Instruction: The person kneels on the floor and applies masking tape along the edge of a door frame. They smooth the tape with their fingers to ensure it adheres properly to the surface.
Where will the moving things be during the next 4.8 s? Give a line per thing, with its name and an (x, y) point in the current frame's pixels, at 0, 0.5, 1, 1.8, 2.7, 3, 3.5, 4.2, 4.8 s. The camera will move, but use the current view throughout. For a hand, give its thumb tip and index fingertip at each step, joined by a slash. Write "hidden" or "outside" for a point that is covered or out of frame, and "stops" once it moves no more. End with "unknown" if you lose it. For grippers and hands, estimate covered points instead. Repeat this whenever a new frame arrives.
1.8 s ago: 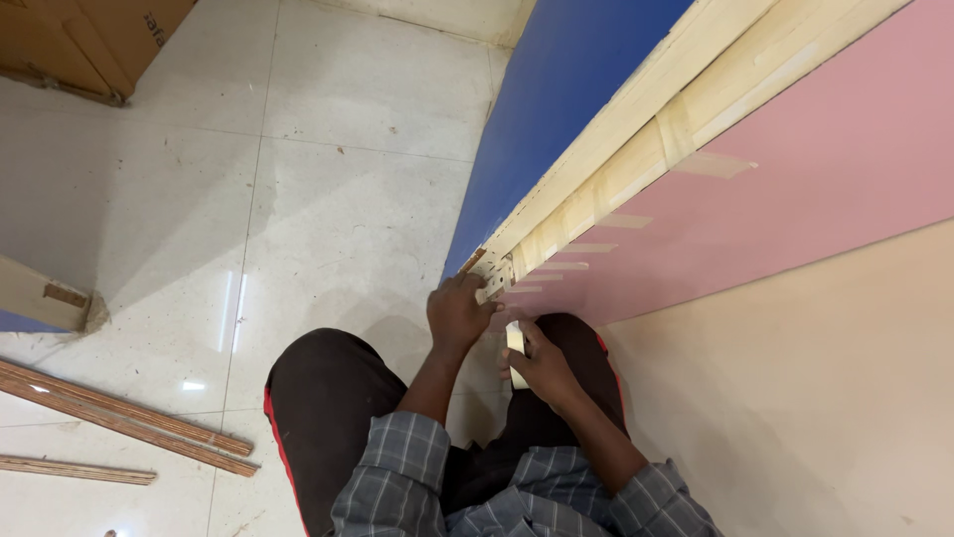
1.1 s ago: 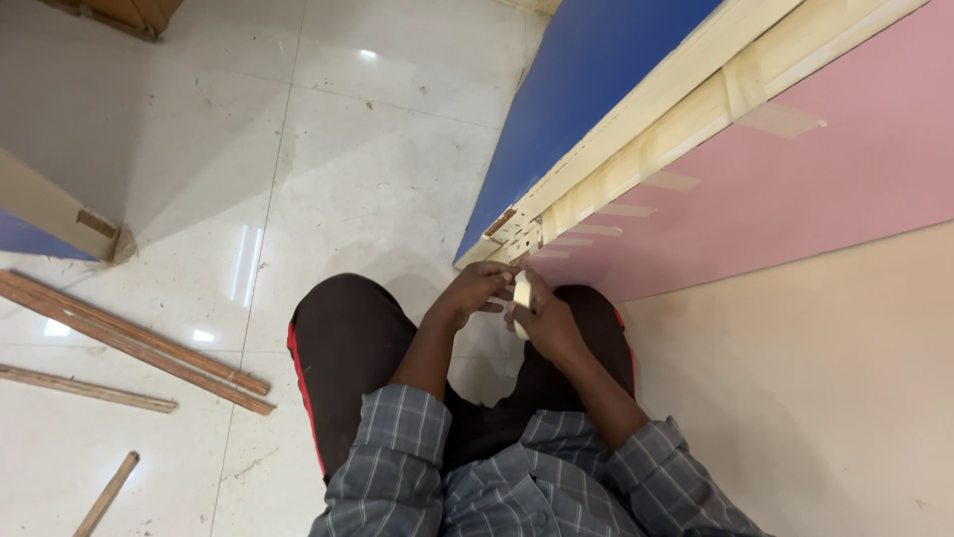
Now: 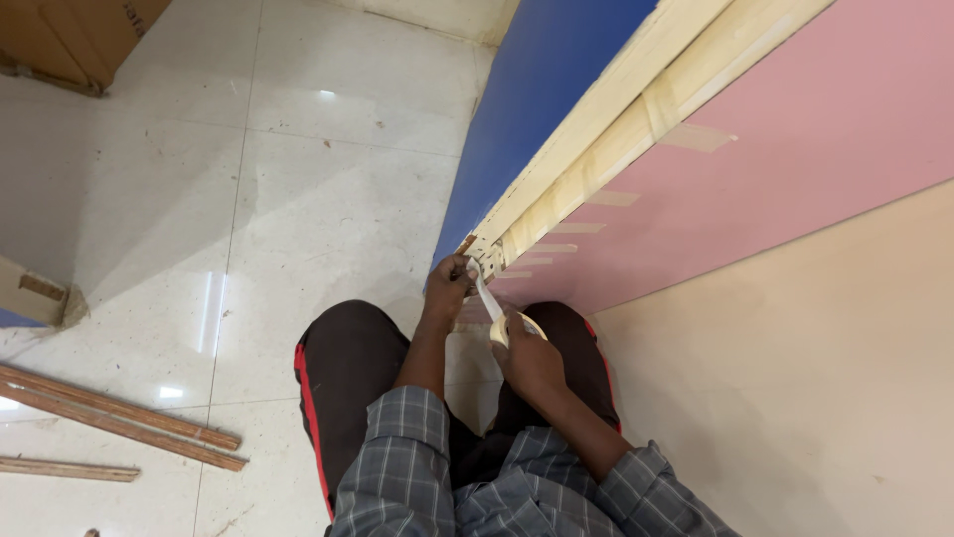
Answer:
roll of masking tape: (516, 334) (515, 331) (525, 334) (532, 336) (574, 312) (573, 313) (583, 307) (598, 299) (606, 316)
left hand: (474, 270)/(473, 264) (476, 271)/(471, 268) (484, 272)/(468, 274) (485, 296)/(486, 269) (495, 286)/(493, 269) (507, 287)/(492, 269) (516, 284)/(487, 273) (512, 289)/(483, 266) (498, 281)/(481, 262)
right hand: (492, 346)/(509, 308) (486, 340)/(500, 315) (494, 345)/(509, 317) (494, 314)/(502, 304) (533, 299)/(544, 300) (532, 293)/(544, 297) (527, 288)/(528, 294) (606, 271)/(600, 269) (607, 289)/(601, 290)

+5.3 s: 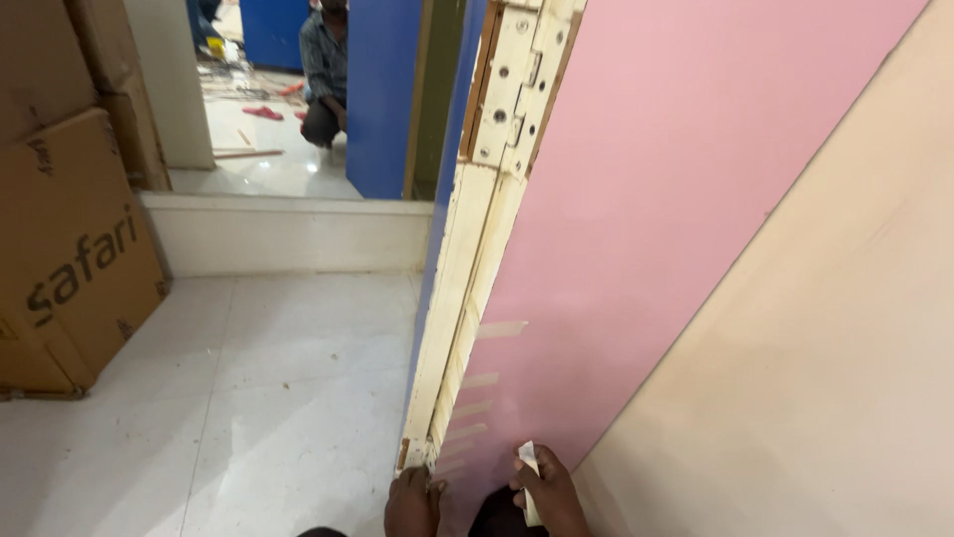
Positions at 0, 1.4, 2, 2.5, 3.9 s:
roll of masking tape: (529, 488) (510, 420) (506, 412) (507, 407) (533, 463)
left hand: (438, 488)/(426, 474) (475, 413)/(470, 409) (436, 353)/(436, 359) (442, 351)/(434, 350) (499, 360)/(445, 342)
right hand: (517, 458)/(516, 447) (478, 465)/(478, 383) (462, 448)/(474, 376) (461, 438)/(476, 380) (525, 418)/(516, 433)

